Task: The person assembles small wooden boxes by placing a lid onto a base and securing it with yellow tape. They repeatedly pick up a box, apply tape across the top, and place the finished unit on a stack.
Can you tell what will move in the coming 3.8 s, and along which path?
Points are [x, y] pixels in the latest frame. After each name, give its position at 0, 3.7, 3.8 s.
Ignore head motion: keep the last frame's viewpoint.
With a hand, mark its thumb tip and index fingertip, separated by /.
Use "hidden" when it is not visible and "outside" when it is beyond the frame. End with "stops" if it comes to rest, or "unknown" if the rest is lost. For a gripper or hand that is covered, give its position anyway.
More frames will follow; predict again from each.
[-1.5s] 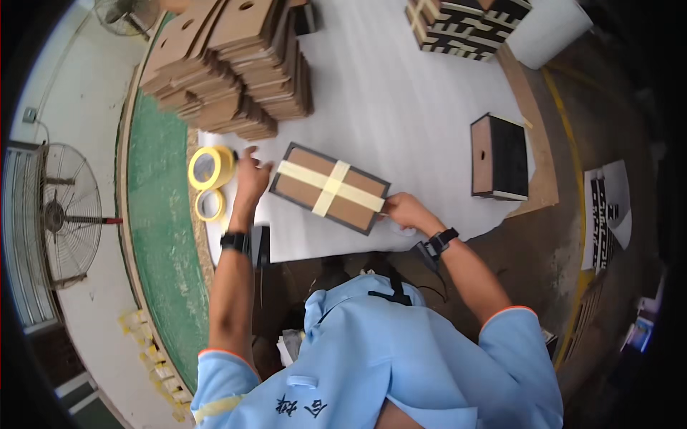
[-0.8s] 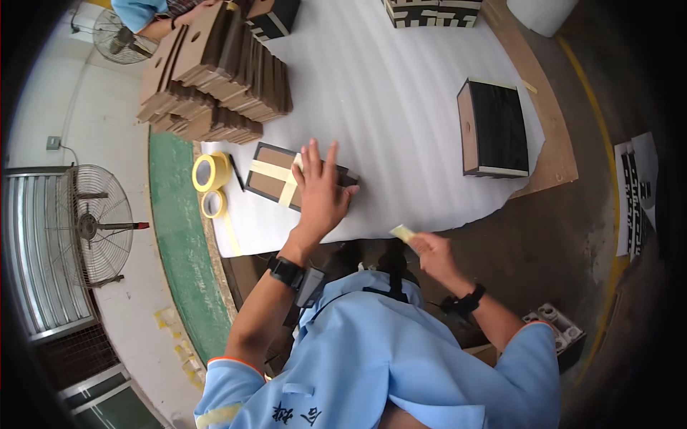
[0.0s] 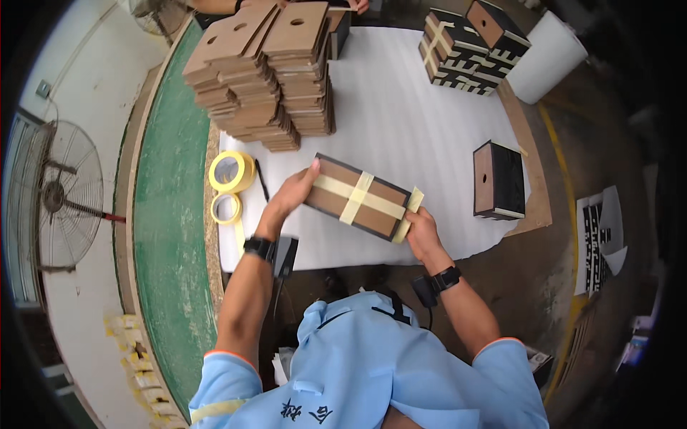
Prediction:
left hand: [315, 162]/[316, 172] [246, 184]/[236, 177] [253, 180]/[248, 176]
right hand: [409, 211]/[405, 204] [366, 268]/[359, 263] [365, 271]/[357, 266]

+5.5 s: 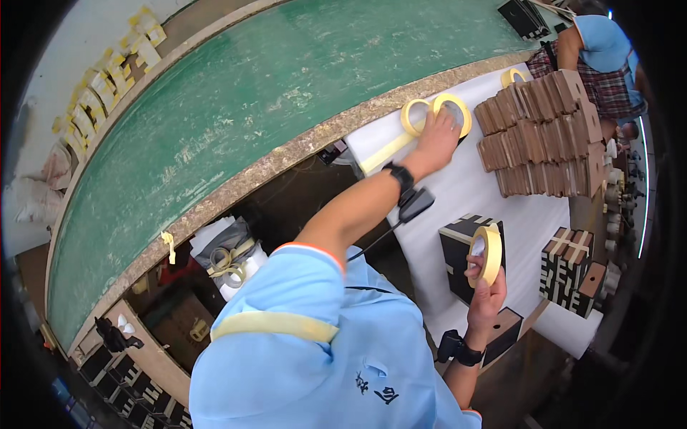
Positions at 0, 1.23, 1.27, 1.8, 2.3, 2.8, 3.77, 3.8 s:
black wooden box with tape tabs: [467, 255] [467, 255] [467, 255] [467, 255] [462, 262] [462, 262] [507, 286] [507, 286]
yellow tape roll: [486, 255] [480, 332] [489, 335] [474, 310] [487, 297] [479, 302] [505, 323] [501, 322]
brown wooden panel with hole: [573, 93] [573, 93] [573, 93] [573, 93] [580, 148] [484, 266] [508, 283] [508, 283]
left hand: [455, 148]/[458, 136] [477, 276]/[500, 254] [478, 262]/[499, 235] [527, 183]/[531, 171] [587, 171]/[587, 147] [469, 264]/[485, 260] [516, 312]/[515, 306] [514, 309]/[512, 304]
right hand: [484, 279]/[481, 258] [475, 344]/[477, 334] [479, 344]/[479, 336] [468, 304]/[471, 303] [473, 293]/[482, 292] [476, 298]/[477, 293] [499, 320]/[505, 320] [497, 320]/[502, 319]

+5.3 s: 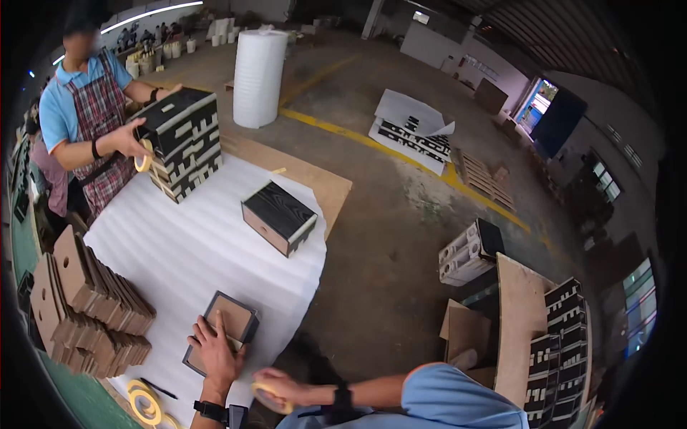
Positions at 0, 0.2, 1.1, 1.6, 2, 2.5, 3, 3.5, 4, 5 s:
black wooden box with tape tabs: [222, 336] [222, 340] [224, 344] [223, 347] [219, 347] [221, 346] [212, 342] [236, 327] [268, 240] [280, 234]
yellow tape roll: [273, 395] [282, 334] [286, 323] [297, 337] [305, 347] [278, 324] [261, 305] [290, 308] [311, 259] [322, 236]
brown wooden panel with hole: [220, 334] [222, 338] [224, 344] [221, 348] [216, 349] [220, 347] [222, 326] [226, 303] [236, 281] [251, 251]
left hand: [245, 353]/[215, 315] [238, 365]/[227, 324] [172, 352]/[175, 358] [231, 336]/[205, 320] [259, 329]/[236, 302] [172, 331]/[170, 338] [168, 385]/[171, 363] [198, 346]/[192, 333] [256, 199]/[245, 202] [256, 202]/[254, 204]
right hand: [255, 375]/[251, 374] [284, 350]/[273, 320] [274, 325]/[276, 327] [267, 337]/[274, 341] [291, 335]/[288, 341] [255, 302]/[253, 313] [258, 312]/[245, 283] [285, 317]/[277, 289] [312, 235]/[301, 242] [323, 209]/[313, 224]

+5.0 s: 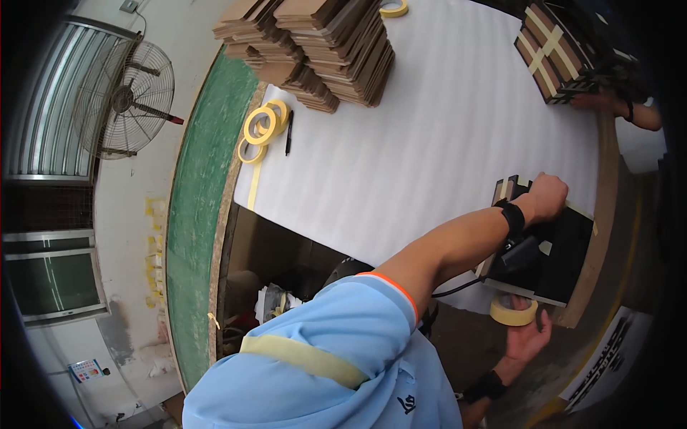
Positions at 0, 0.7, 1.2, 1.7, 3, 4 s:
yellow tape roll: [514, 310] [510, 327] [424, 238] [415, 245] [443, 288] [428, 273]
brown wooden panel with hole: [496, 209] [494, 231] stops
left hand: [556, 205]/[553, 202] [486, 124]/[496, 117] [217, 39]/[218, 36] unknown
right hand: [546, 311]/[530, 295] [513, 319]/[536, 313] [398, 247]/[406, 214] [389, 249]/[402, 214] [428, 290]/[457, 274] [414, 275]/[445, 265]

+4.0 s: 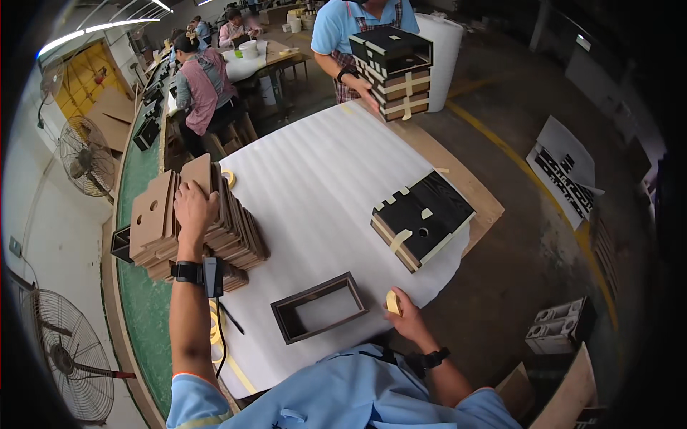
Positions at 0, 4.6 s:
black wooden box frame: [319, 307] [344, 252]
yellow tape roll: [393, 304] [438, 296]
left hand: [214, 194]/[194, 188] [327, 257]/[333, 249]
right hand: [388, 314]/[394, 289] [426, 300]/[442, 279]

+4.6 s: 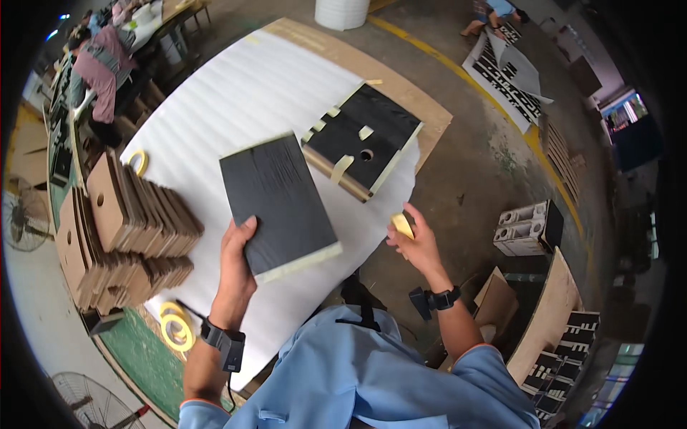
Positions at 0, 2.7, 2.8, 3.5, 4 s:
black wooden box frame: [279, 206] [388, 100] stops
yellow tape roll: [403, 226] [341, 231] [350, 230] [348, 226] [306, 230]
brown wooden panel with hole: [105, 202] [105, 202] [105, 202] [83, 203] [266, 264]
left hand: [258, 221]/[265, 206] [233, 291]/[228, 283] [239, 275]/[235, 267] [103, 258]/[81, 238] [265, 303]/[260, 280]
right hand: [391, 234]/[403, 205] [335, 238]/[328, 216] [348, 233]/[342, 213] [339, 231]/[332, 222] [291, 242]/[295, 228]

